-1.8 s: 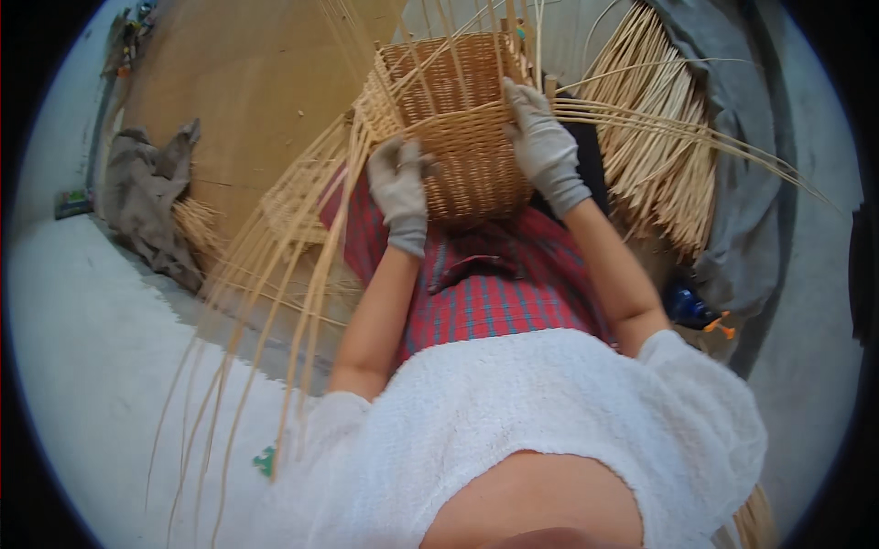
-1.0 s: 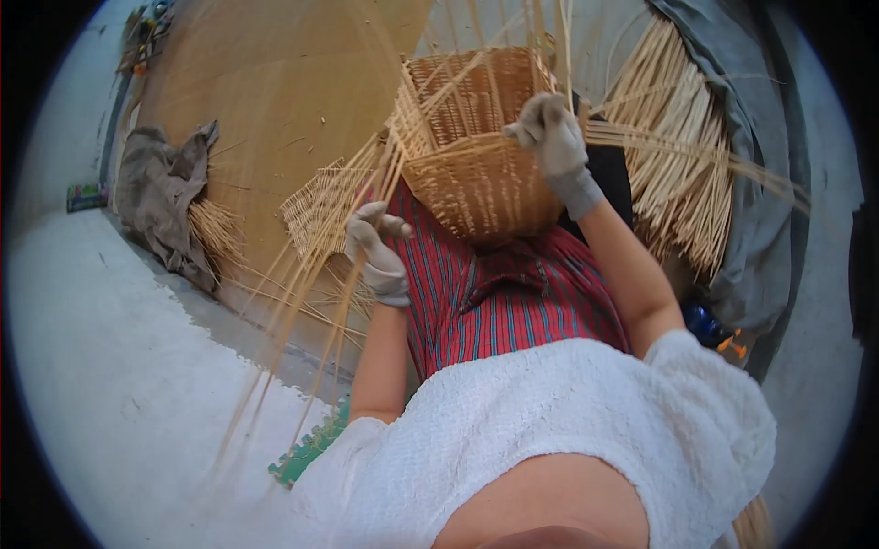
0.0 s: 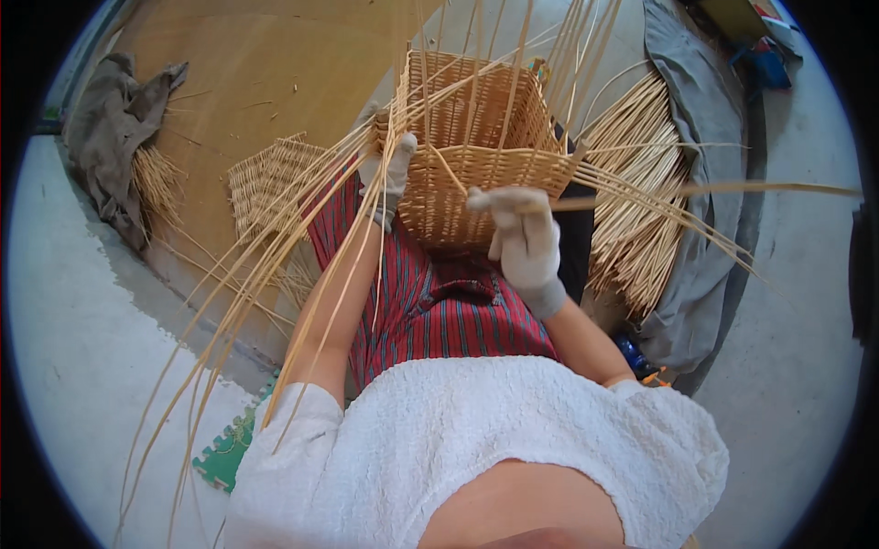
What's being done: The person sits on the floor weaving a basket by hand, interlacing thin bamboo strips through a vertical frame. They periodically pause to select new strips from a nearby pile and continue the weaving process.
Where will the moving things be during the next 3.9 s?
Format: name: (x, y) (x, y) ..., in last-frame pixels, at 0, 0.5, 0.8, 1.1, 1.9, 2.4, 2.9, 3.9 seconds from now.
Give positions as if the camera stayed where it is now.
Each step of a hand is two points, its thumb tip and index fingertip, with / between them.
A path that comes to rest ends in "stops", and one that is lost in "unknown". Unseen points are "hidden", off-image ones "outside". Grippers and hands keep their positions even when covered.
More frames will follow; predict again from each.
woven wicker basket: (474, 151) (479, 153) (486, 154) (485, 151) (505, 146) (485, 142) (486, 144) (495, 145)
left hand: (388, 131)/(391, 115) (484, 132)/(474, 144) (493, 143)/(485, 131) (525, 169)/(556, 146) (540, 155)/(541, 136) (567, 174)/(569, 132) (566, 170)/(567, 129) (497, 144)/(500, 140)
right hand: (522, 195)/(521, 183) (535, 93)/(542, 66) (595, 161)/(605, 143) (637, 111)/(639, 94) (550, 167)/(560, 133) (660, 227)/(662, 219) (667, 116)/(664, 113) (554, 153)/(576, 145)

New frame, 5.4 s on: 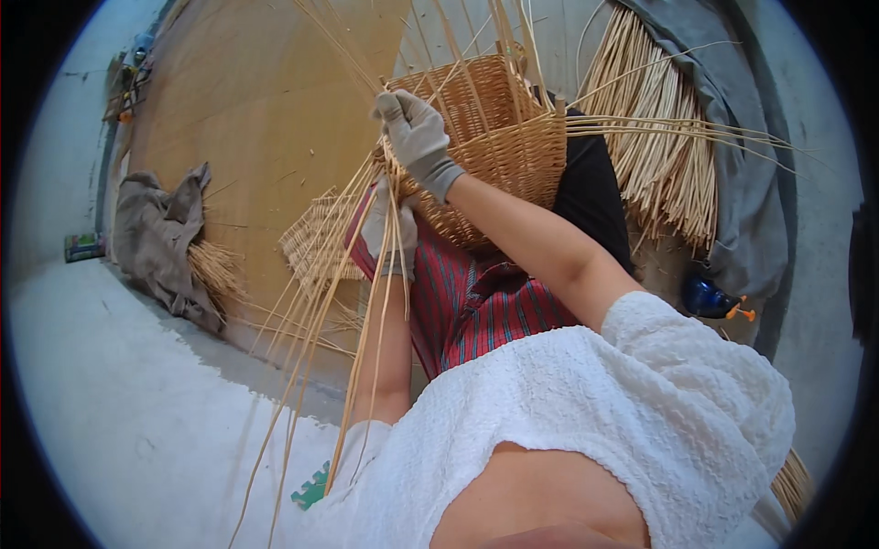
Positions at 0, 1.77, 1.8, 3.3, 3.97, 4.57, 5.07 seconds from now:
left hand: (416, 200)/(383, 182) (505, 115)/(497, 131) (505, 116)/(496, 131) (430, 162)/(400, 147) (429, 151)/(398, 140) (420, 164)/(399, 153) (424, 155)/(399, 145)
right hand: (379, 99)/(373, 106) (571, 87)/(566, 58) (587, 99)/(584, 78) (549, 90)/(513, 80) (476, 121)/(469, 112) (444, 73)/(444, 59) (500, 141)/(483, 154)

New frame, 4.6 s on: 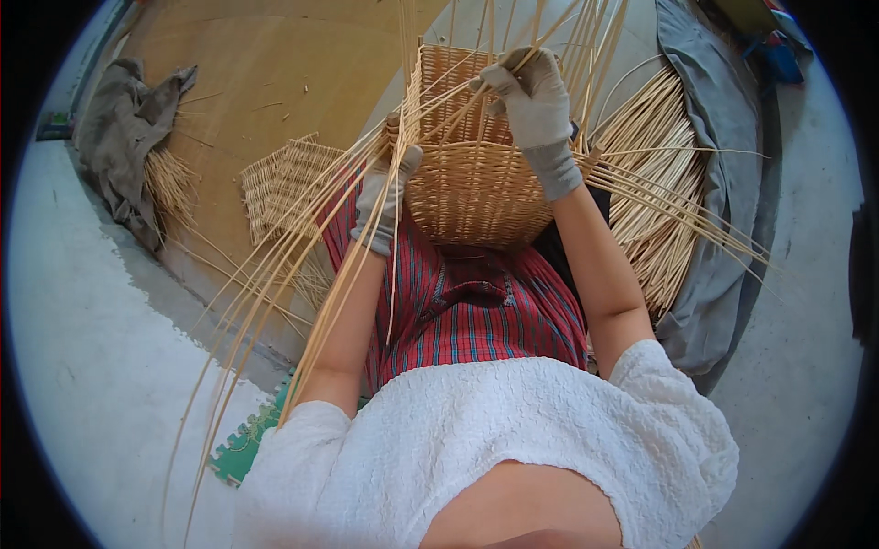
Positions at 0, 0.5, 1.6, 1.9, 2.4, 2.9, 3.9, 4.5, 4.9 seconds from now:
woven wicker basket: (481, 145) (476, 138) (485, 148) (491, 152) (491, 155) (496, 155) (479, 151) (487, 148) (489, 141)
left hand: (423, 149)/(403, 128) (431, 141)/(406, 120) (514, 112)/(477, 93) (535, 171)/(566, 135) (411, 161)/(404, 151) (388, 194)/(382, 170) (469, 121)/(468, 127) (532, 127)/(522, 130) (531, 97)/(516, 76)
right hand: (496, 69)/(502, 55) (528, 167)/(501, 169) (573, 162)/(567, 155) (616, 121)/(640, 100) (577, 142)/(585, 124) (408, 269)/(371, 265) (577, 153)/(566, 139) (579, 89)/(603, 49) (577, 163)/(585, 139)

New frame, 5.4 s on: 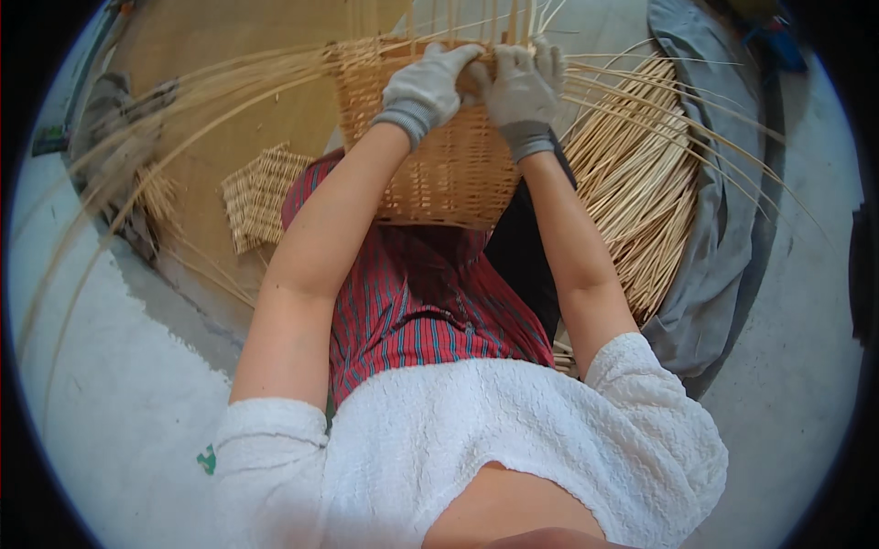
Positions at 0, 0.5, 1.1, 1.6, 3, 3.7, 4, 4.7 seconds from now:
woven wicker basket: (433, 130) (441, 127) (440, 133) (445, 136) (433, 142) (435, 142) (425, 146) (439, 148)
left hand: (463, 94)/(471, 54) (381, 104)/(373, 56) (370, 119)/(362, 73) (362, 130)/(351, 110) (340, 170)/(342, 138) (377, 124)/(356, 102) (366, 136)/(340, 116) (454, 112)/(444, 82)
right hand: (474, 67)/(502, 48) (398, 79)/(418, 34) (396, 103)/(404, 62) (496, 154)/(528, 123) (306, 243)/(315, 227) (379, 33)/outside (512, 122)/(510, 110) (558, 124)/(565, 103)

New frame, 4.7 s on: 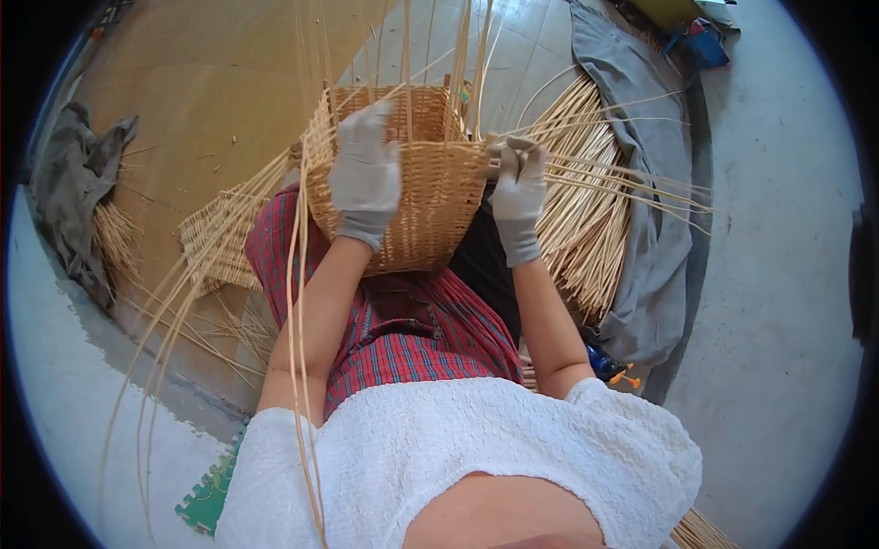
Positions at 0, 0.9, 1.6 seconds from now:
left hand: (411, 140)/(402, 114) (422, 137)/(425, 125) (329, 195)/(314, 167)
right hand: (501, 144)/(506, 125) (478, 137)/(510, 103) (317, 90)/(382, 86)

